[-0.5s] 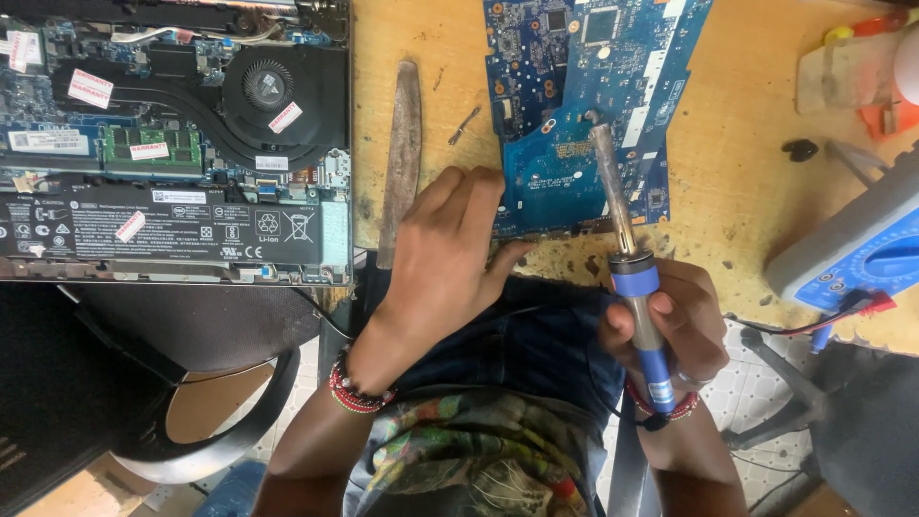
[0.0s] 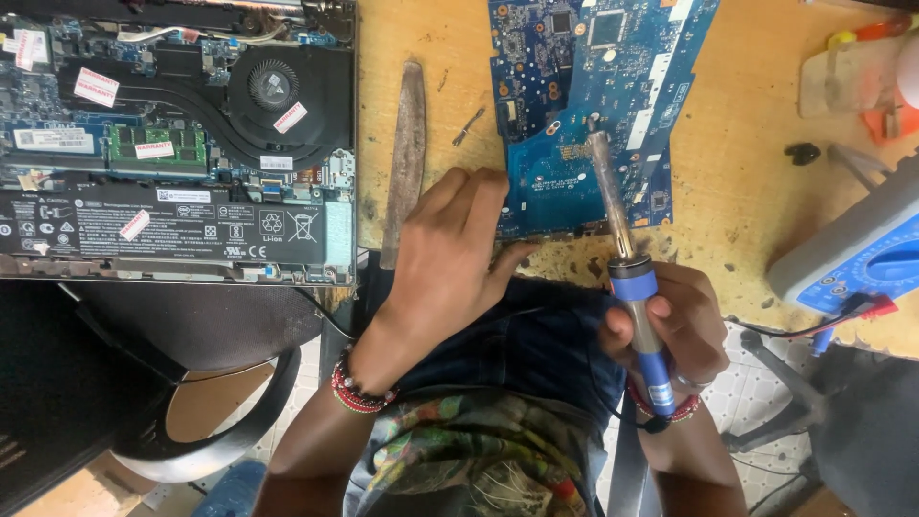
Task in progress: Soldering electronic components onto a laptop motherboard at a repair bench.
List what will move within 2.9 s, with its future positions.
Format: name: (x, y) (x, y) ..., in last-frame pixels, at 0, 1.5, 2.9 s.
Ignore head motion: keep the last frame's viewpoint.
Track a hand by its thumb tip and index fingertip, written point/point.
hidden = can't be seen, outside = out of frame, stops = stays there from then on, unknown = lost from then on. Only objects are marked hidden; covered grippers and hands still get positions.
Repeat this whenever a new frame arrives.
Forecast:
blue-handled soldering iron: (632, 277) (633, 278) (643, 338)
right hand: (618, 315)/(650, 297) (617, 315)/(653, 295) (657, 375)/(674, 388)

